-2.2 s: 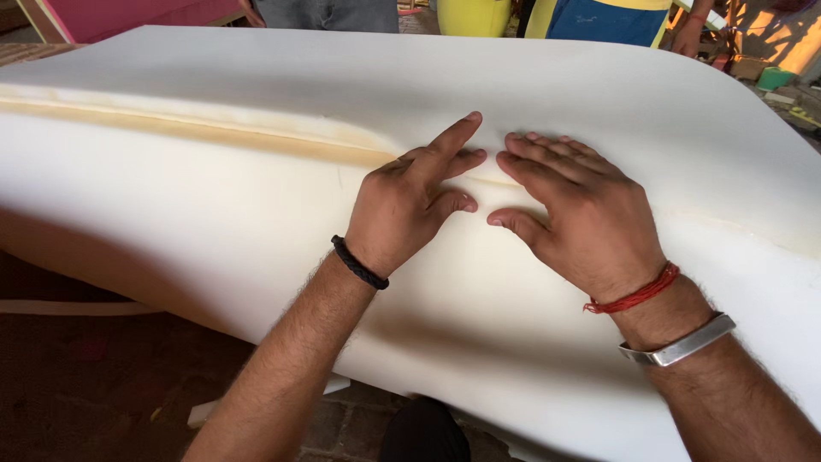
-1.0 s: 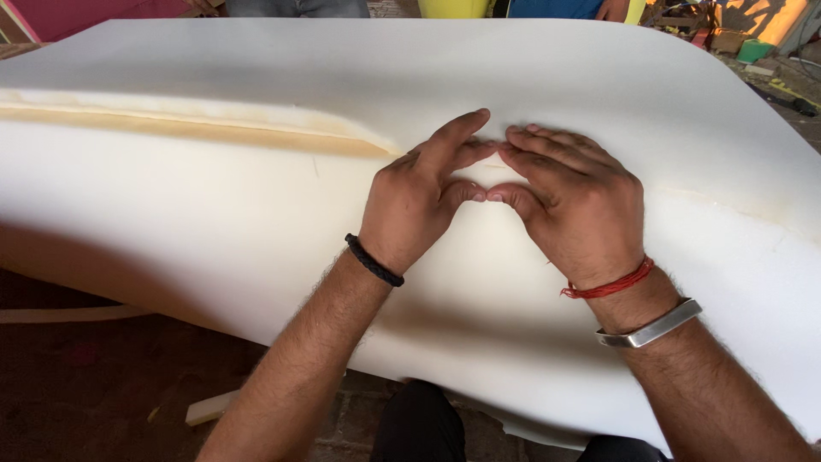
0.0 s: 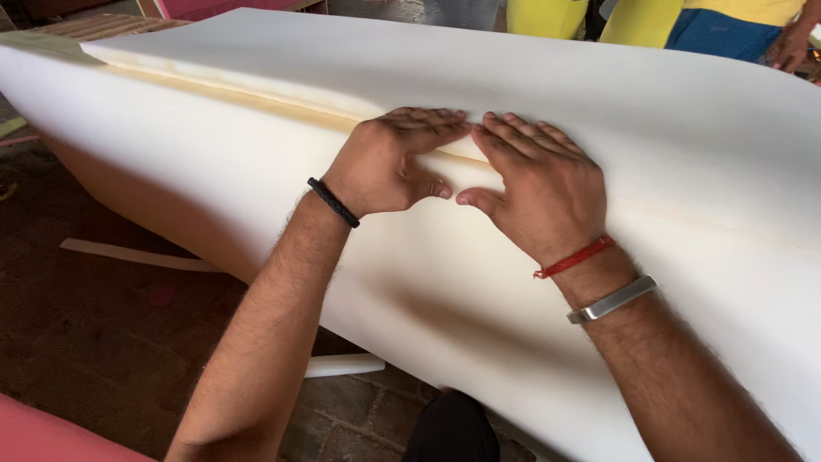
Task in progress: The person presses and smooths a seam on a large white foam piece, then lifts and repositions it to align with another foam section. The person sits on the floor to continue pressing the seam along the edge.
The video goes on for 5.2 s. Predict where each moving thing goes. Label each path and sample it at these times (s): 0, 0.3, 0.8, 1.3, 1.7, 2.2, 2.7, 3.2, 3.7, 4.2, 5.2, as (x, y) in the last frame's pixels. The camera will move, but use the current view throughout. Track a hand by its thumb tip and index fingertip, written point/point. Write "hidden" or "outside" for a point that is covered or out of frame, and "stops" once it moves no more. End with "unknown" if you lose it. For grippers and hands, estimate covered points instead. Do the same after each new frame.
left hand: (450, 197)/(464, 126) (444, 178)/(454, 124) (446, 148)/(448, 131) (440, 170)/(429, 77) (458, 158)/(452, 101) (455, 190)/(443, 118) (482, 159)/(466, 125) (489, 151)/(470, 131) (501, 162)/(486, 145) (587, 165)/(596, 128) (571, 189)/(580, 151)
right hand: (463, 199)/(479, 131) (454, 182)/(468, 131) (448, 168)/(460, 136) (461, 188)/(473, 130) (467, 188)/(477, 146) (479, 206)/(487, 151) (489, 181)/(496, 159) (507, 173)/(513, 152) (545, 191)/(575, 150) (601, 203)/(625, 163) outside

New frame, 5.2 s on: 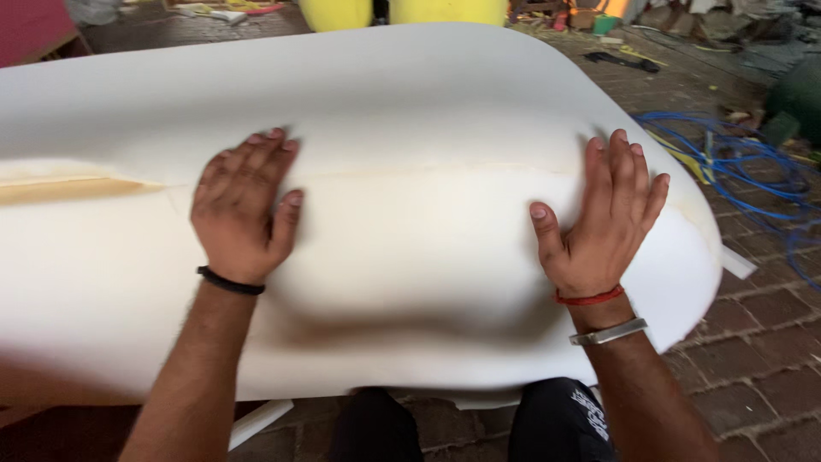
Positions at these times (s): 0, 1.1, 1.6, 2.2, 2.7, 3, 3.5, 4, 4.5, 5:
left hand: (295, 180)/(292, 145) (260, 211)/(256, 173) (295, 208)/(275, 162) (336, 183)/(323, 147) (198, 216)/(169, 246) (196, 183)/(164, 220) (186, 180)/(154, 220) (195, 187)/(170, 226) (200, 181)/(171, 226) (202, 191)/(184, 235)
right hand: (540, 199)/(596, 144) (718, 288)/(750, 254) (695, 276)/(726, 239) (466, 201)/(414, 102) (208, 198)/(149, 147) (222, 184)/(138, 150) (205, 194)/(123, 164) (102, 196)/(38, 153) (117, 209)/(54, 176) (23, 213)/outside

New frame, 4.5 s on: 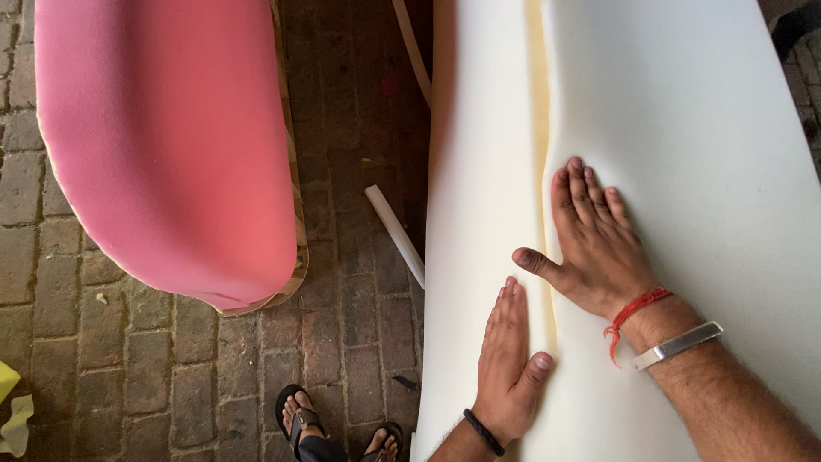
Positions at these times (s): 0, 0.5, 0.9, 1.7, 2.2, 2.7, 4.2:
left hand: (547, 349)/(514, 285) (538, 346)/(510, 288) (533, 330)/(501, 278) (497, 161)/(488, 146) (506, 163)/(485, 147) (499, 104)/(483, 97) (502, 92)/(482, 99)
right hand: (520, 258)/(565, 171) (516, 176)/(574, 97) (511, 173)/(572, 99) (495, 146)/(547, 72) (489, 61)/outside (487, 53)/outside outside

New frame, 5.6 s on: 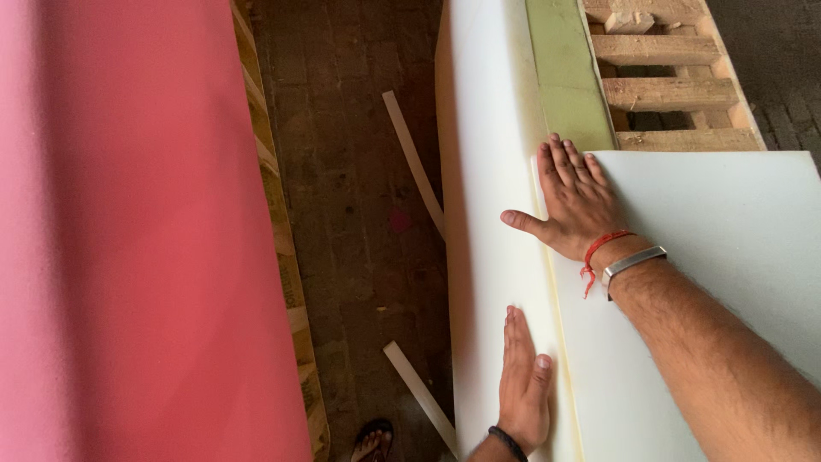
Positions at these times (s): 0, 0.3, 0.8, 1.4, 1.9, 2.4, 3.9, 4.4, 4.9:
pink foam-covered sofa panel: (135, 231) (135, 231) (135, 231) (175, 360) outside outside hidden hidden hidden
left hand: (543, 352)/(516, 311) (523, 384)/(509, 356) (248, 450)/(256, 411) outside/(196, 442) outside outside outside outside outside
right hand: (505, 217)/(546, 145) (515, 218)/(562, 150) (313, 433)/(335, 362) outside/(278, 413) outside/(57, 431) outside/(67, 455) outside outside outside

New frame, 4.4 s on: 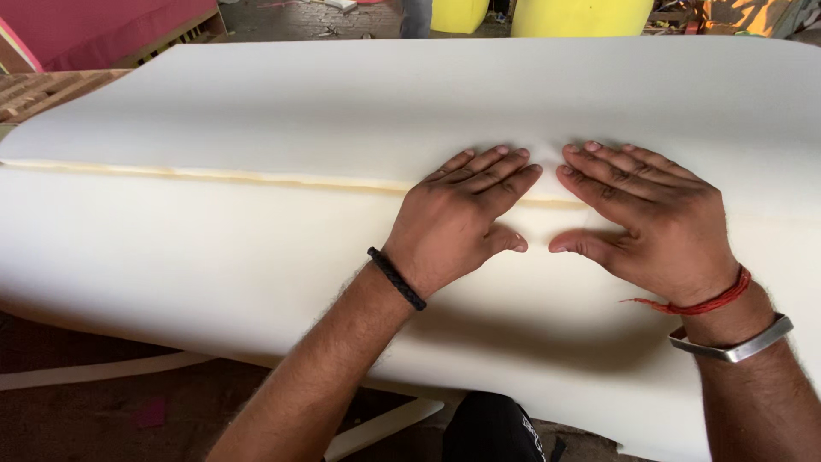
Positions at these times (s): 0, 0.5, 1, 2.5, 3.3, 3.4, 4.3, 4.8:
left hand: (524, 244)/(535, 166) (552, 232)/(560, 193) (556, 198)/(561, 182) (485, 199)/(492, 130) (494, 181)/(497, 133) (499, 188)/(504, 129) (369, 192)/(359, 103) (362, 173)/(362, 124)
right hand: (551, 245)/(560, 174) (569, 237)/(576, 198) (566, 214)/(578, 186) (489, 199)/(512, 127) (516, 206)/(541, 133) (523, 202)/(541, 146) (446, 226)/(491, 106) (362, 180)/(379, 133)

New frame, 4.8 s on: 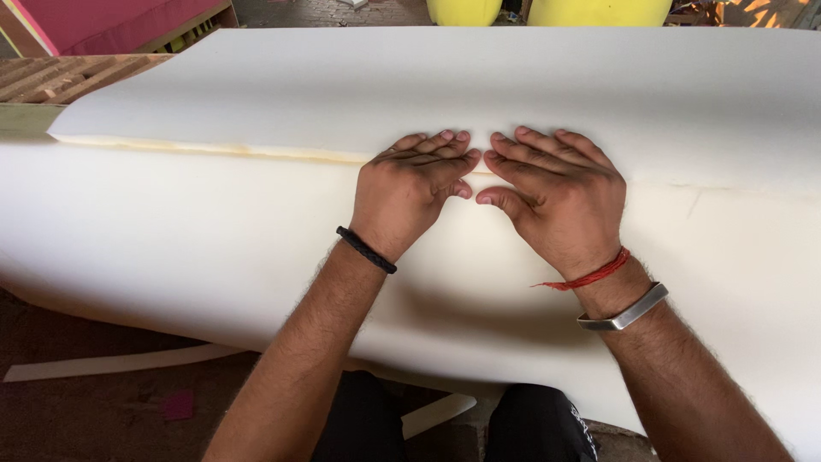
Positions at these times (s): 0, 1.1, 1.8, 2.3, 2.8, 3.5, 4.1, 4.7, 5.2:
left hand: (470, 186)/(473, 156) (468, 162)/(465, 170) (488, 202)/(496, 154) (423, 184)/(424, 140) (421, 165)/(428, 156) (406, 168)/(419, 140) (370, 191)/(362, 138) (347, 170)/(344, 135) (338, 156)/(338, 135)
right hand: (479, 191)/(491, 163) (478, 184)/(487, 163) (508, 173)/(520, 159) (429, 191)/(437, 140) (435, 184)/(441, 159) (447, 185)/(454, 161) (453, 163)/(464, 155) (344, 177)/(350, 141) (336, 163)/(343, 138)

